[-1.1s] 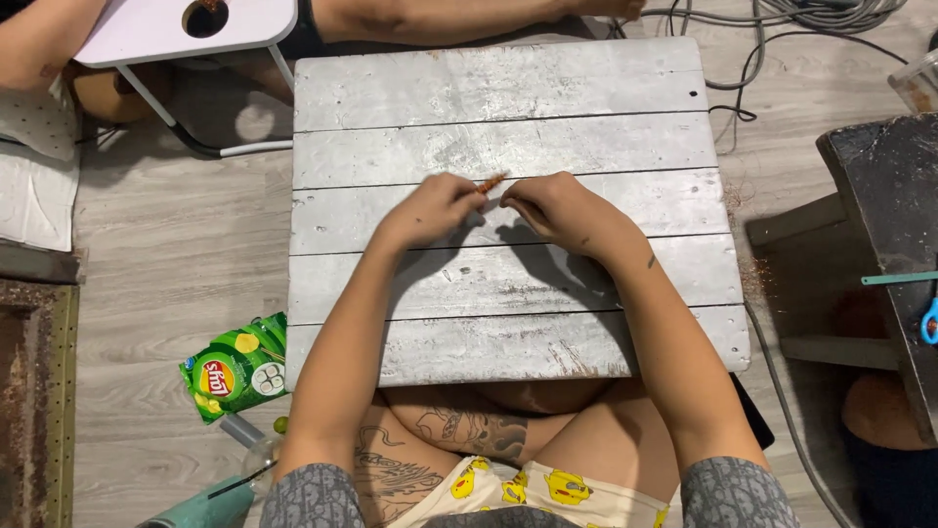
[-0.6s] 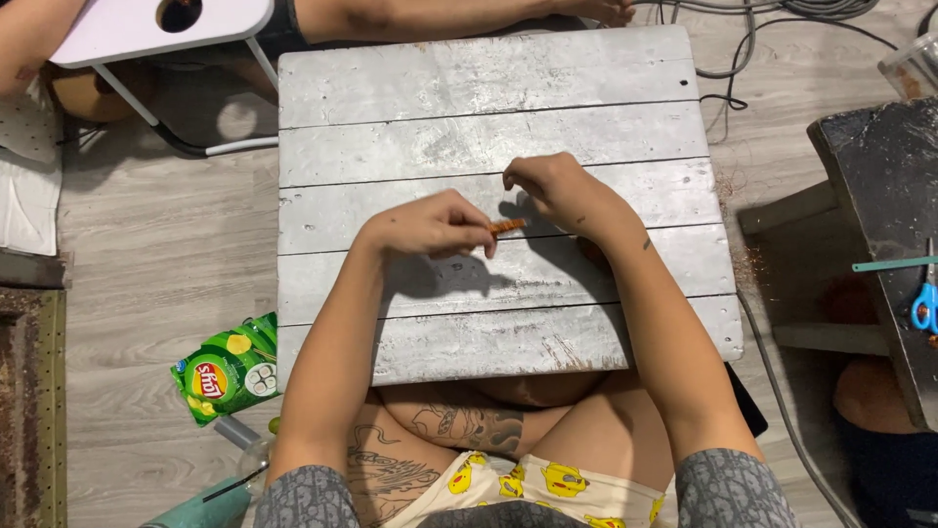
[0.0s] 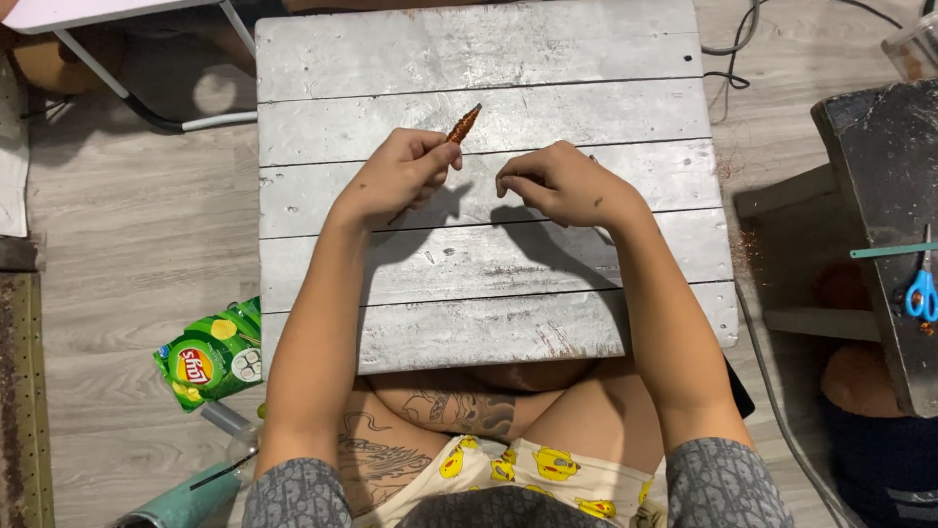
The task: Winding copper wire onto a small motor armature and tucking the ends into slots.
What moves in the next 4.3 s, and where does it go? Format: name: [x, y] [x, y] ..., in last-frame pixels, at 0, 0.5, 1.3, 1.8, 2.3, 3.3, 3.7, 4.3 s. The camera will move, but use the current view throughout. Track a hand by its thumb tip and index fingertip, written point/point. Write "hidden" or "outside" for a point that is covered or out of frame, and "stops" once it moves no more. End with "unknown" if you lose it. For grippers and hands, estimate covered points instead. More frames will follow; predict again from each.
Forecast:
thin rod wound with copper wire: [457, 133] [486, 170] [483, 153] [478, 163] [505, 210] [509, 193] [496, 251] [502, 258]
small motor armature: hidden hidden [658, 228] [658, 228] [658, 228] [616, 221] [621, 213] [555, 163]
left hand: [457, 142]/[455, 175] [482, 184]/[480, 204] [476, 169]/[477, 192] [472, 175]/[468, 197] [491, 219]/[487, 238] [517, 201]/[484, 229] [505, 263]/[471, 270] [496, 267]/[475, 253]
right hand: [518, 173]/[504, 189] [506, 188]/[493, 192] [509, 191]/[489, 194] [506, 193]/[486, 186] [518, 174]/[500, 175] [621, 196]/[617, 171] [606, 226]/[610, 187] [555, 172]/[551, 139]

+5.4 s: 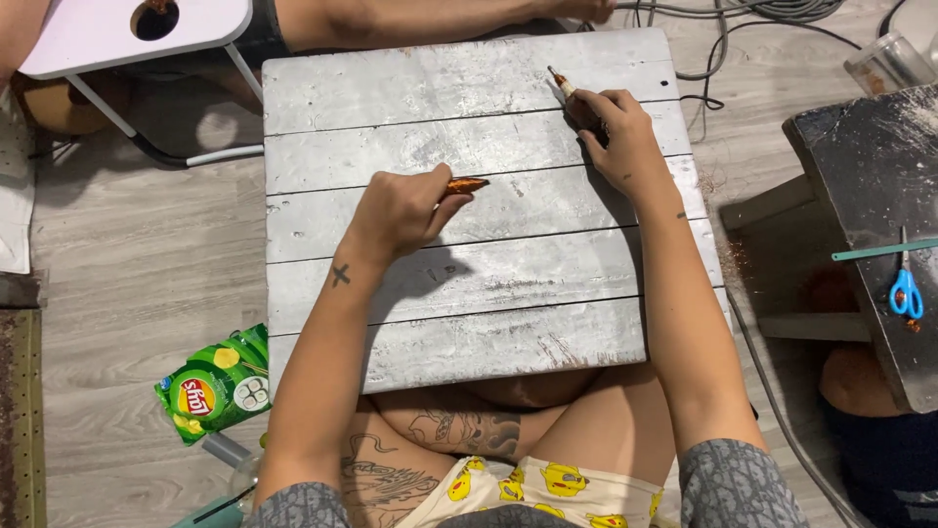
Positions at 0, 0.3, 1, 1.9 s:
thin rod wound with copper wire: [460, 185] [435, 177] [479, 192] [484, 198]
left hand: [470, 191]/[444, 195] [451, 181]/[430, 181] [479, 206]/[460, 199] [479, 209]/[463, 211]
right hand: [587, 138]/[578, 94] [587, 132]/[584, 88] [494, 209]/[488, 218] [497, 207]/[493, 199]

